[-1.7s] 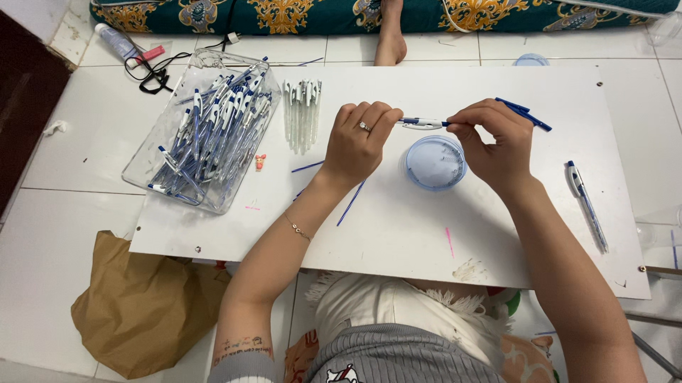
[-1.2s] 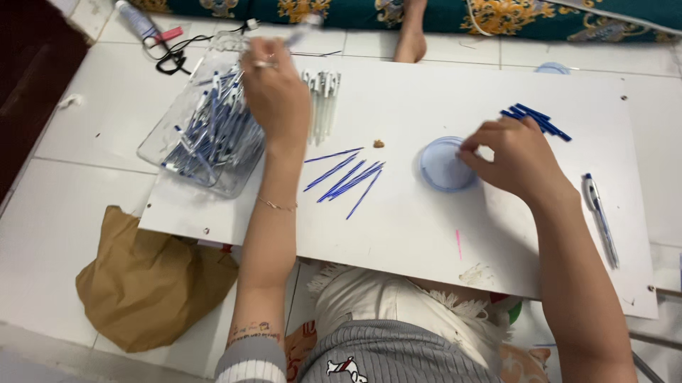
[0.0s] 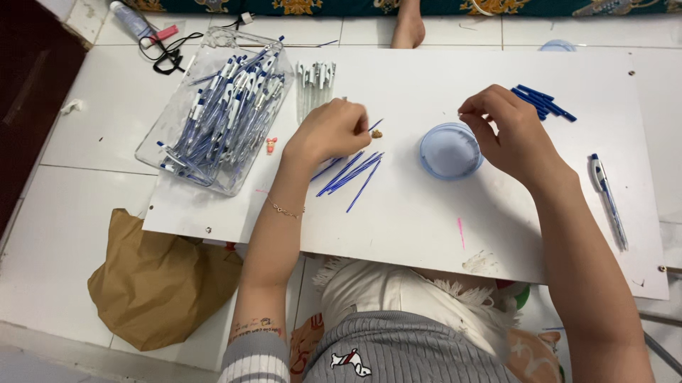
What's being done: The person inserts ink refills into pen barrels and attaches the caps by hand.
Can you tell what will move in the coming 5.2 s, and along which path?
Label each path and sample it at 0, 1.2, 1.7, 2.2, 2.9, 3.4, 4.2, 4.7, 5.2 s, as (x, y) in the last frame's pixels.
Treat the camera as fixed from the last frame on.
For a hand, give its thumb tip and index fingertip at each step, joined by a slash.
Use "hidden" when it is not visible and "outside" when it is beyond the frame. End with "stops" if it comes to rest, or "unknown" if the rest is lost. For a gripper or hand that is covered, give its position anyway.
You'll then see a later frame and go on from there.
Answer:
clear pen barrel with white clip: hidden hidden hidden (409, 97) (425, 112) stops
thin blue ink refill: (360, 138) (423, 123) (448, 115) (527, 70) (461, 87) hidden hidden hidden hidden
dark blue pen cap piece: hidden hidden hidden hidden hidden (535, 106) (505, 86) (475, 106) (467, 111)
left hand: (362, 133)/(357, 139) (352, 79)/(342, 80) (340, 91)/(327, 84) (410, 101)/(403, 98) (425, 118)/(427, 114) (418, 113)/(424, 108) (405, 108)/(421, 102) (403, 100)/(418, 98) (413, 100)/(423, 102)
right hand: (470, 115)/(465, 115) (447, 122)/(440, 123) (450, 122)/(449, 120) (482, 89)/(487, 83) (487, 92)/(484, 73) (529, 112)/(528, 101) (507, 86)/(501, 86) (476, 100)/(470, 101) (459, 105)/(458, 103)

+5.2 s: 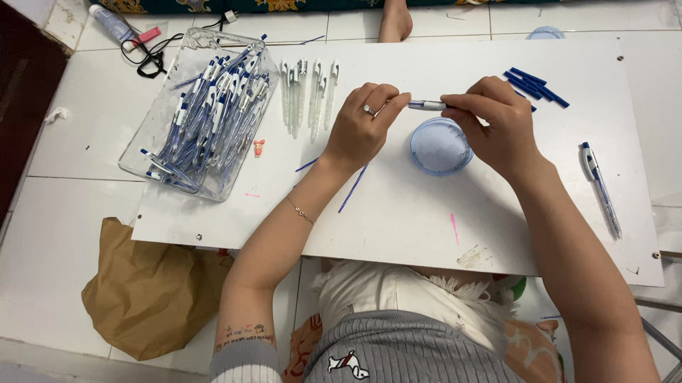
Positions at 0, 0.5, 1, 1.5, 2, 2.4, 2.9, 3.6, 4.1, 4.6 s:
clear pen barrel with white clip: (409, 105) (407, 102) (408, 104) (190, 113) hidden hidden hidden hidden hidden hidden
thin blue ink refill: hidden hidden hidden (321, 156) (325, 153) (341, 153) (355, 141) (367, 139) (369, 141) (373, 142)
left hand: (397, 98)/(408, 99) (394, 97)/(403, 94) (397, 94)/(406, 92) (208, 98)/(196, 92) (322, 150)/(328, 150) (344, 148)/(342, 153) (359, 136)/(355, 139) (370, 137)/(366, 139) (372, 138)/(370, 140) (379, 139)/(375, 139)
right hand: (444, 101)/(443, 98) (455, 94)/(455, 97) (447, 100)/(446, 100) (446, 148)/(438, 140) (466, 150)/(450, 149) (435, 160)/(430, 145) (432, 167)/(420, 149) (420, 165)/(417, 156) (426, 176)/(411, 165) (425, 143)/(426, 138)

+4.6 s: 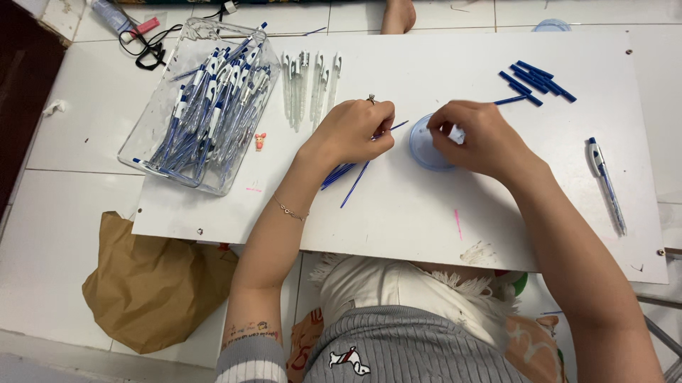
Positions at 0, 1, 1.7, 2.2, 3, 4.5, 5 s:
clear pen barrel with white clip: (335, 83) (335, 83) (342, 87) (397, 84) (408, 83) (415, 102) (422, 101)
thin blue ink refill: (378, 135) (406, 123) (429, 105) (490, 71) hidden hidden hidden
dark blue pen cap piece: hidden hidden hidden hidden (516, 85) (460, 103) (463, 101)
left hand: (385, 133)/(380, 133) (412, 117)/(417, 100) (349, 97)/(346, 85) (358, 108)/(387, 86) (369, 109)/(400, 85) (407, 97)/(411, 98) (411, 96)/(417, 98)
right hand: (430, 137)/(432, 132) (421, 124)/(439, 74) (430, 115)/(424, 110) (500, 69)/(480, 62) (512, 79)/(506, 69) (454, 101)/(452, 93) (461, 91)/(462, 91)

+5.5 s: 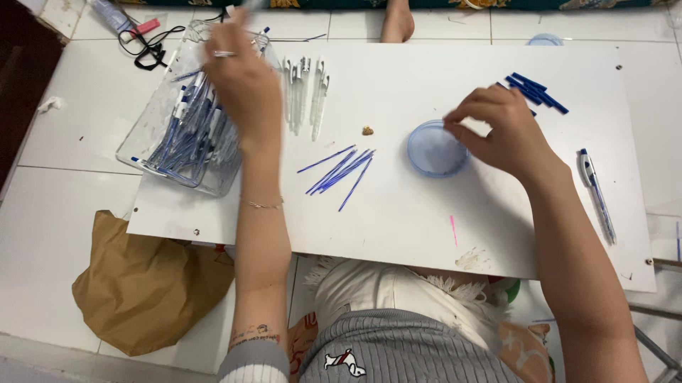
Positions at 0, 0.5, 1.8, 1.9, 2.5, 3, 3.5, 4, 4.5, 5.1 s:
clear pen barrel with white clip: hidden hidden hidden hidden hidden hidden (378, 95) (423, 118) (424, 120) (419, 106)
thin blue ink refill: (326, 159) (326, 159) (378, 123) (388, 126) (418, 131) (445, 111) (487, 78) (510, 72) (497, 80) hidden
left hand: (236, 52)/(235, 17) (271, 77)/(281, 77) (376, 126)/(372, 124) (384, 131)/(384, 127) (396, 138)/(398, 133) (348, 83)/(337, 82) (364, 112)/(369, 90) (404, 124)/(427, 119) (413, 125)/(429, 121) (405, 120)/(425, 105)
right hand: (448, 124)/(448, 124) (459, 142)/(464, 142) (454, 131)/(452, 127) (450, 124)/(448, 121) (440, 126)/(441, 124) (456, 111)/(451, 110) (454, 100)/(457, 92) (478, 85)/(476, 82) (462, 93)/(464, 90) (499, 112)/(505, 102)

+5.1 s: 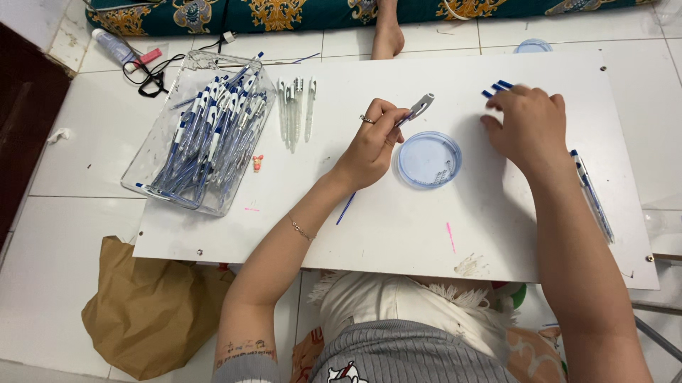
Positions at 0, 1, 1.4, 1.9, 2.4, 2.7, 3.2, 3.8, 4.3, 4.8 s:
clear pen barrel with white clip: (405, 117) (401, 120) (401, 119) (402, 121) (400, 114) (404, 118) (393, 100) (189, 108) hidden hidden
clear pen barrel with white clip: hidden (308, 110) (308, 110) (308, 110) (308, 110) (308, 110) (308, 110) (308, 110) (310, 110) (344, 103)
dark blue pen cap piece: (499, 101) (476, 90) (452, 108) (443, 118) (447, 108) (441, 115) hidden hidden hidden hidden
left hand: (393, 130)/(411, 116) (378, 132)/(405, 114) (373, 127)/(405, 109) (377, 125)/(406, 110) (375, 114)/(401, 104) (377, 116)/(402, 108) (364, 102)/(388, 85) (213, 104)/(197, 84) (310, 118)/(310, 108) (333, 129)/(347, 115)
right hand: (486, 118)/(491, 107) (477, 92)/(470, 90) (451, 104)/(448, 106) (444, 111)/(442, 114) (452, 104)/(452, 104) (446, 110)/(444, 113) (444, 110)/(443, 106) (438, 159)/(436, 148) (444, 159)/(442, 149) (458, 164)/(443, 158)

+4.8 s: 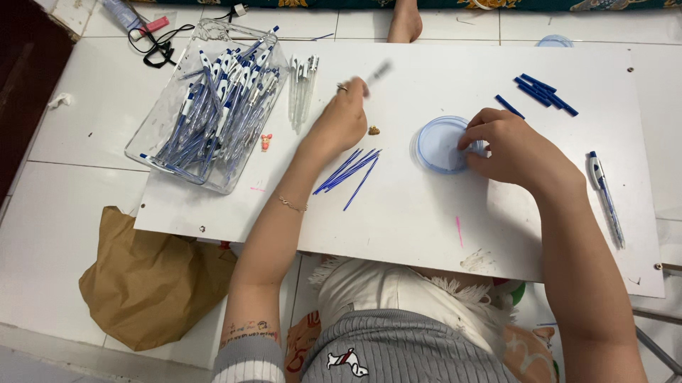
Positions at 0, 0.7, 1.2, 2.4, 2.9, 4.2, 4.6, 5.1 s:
clear pen barrel with white clip: (363, 85) (365, 134) (411, 117) (424, 108) (413, 92) (414, 96) (411, 95) (413, 104)
thin blue ink refill: (337, 171) (358, 155) (386, 137) (425, 128) (463, 96) hidden hidden hidden
dark blue pen cap piece: hidden hidden hidden hidden hidden hidden (541, 102) (486, 78)
left hand: (348, 112)/(364, 98) (352, 150)/(346, 146) (406, 131)/(413, 136) (423, 126)/(431, 125) (412, 99)/(422, 105) (407, 104)/(418, 101) (412, 104)/(413, 103) (416, 110)/(425, 98)
right hand: (474, 156)/(460, 150) (459, 149)/(457, 151) (453, 132)/(444, 129) (433, 129)/(442, 112) (465, 97)/(459, 93) (497, 79)/(492, 61) (532, 117)/(522, 119) (497, 88)/(491, 81)

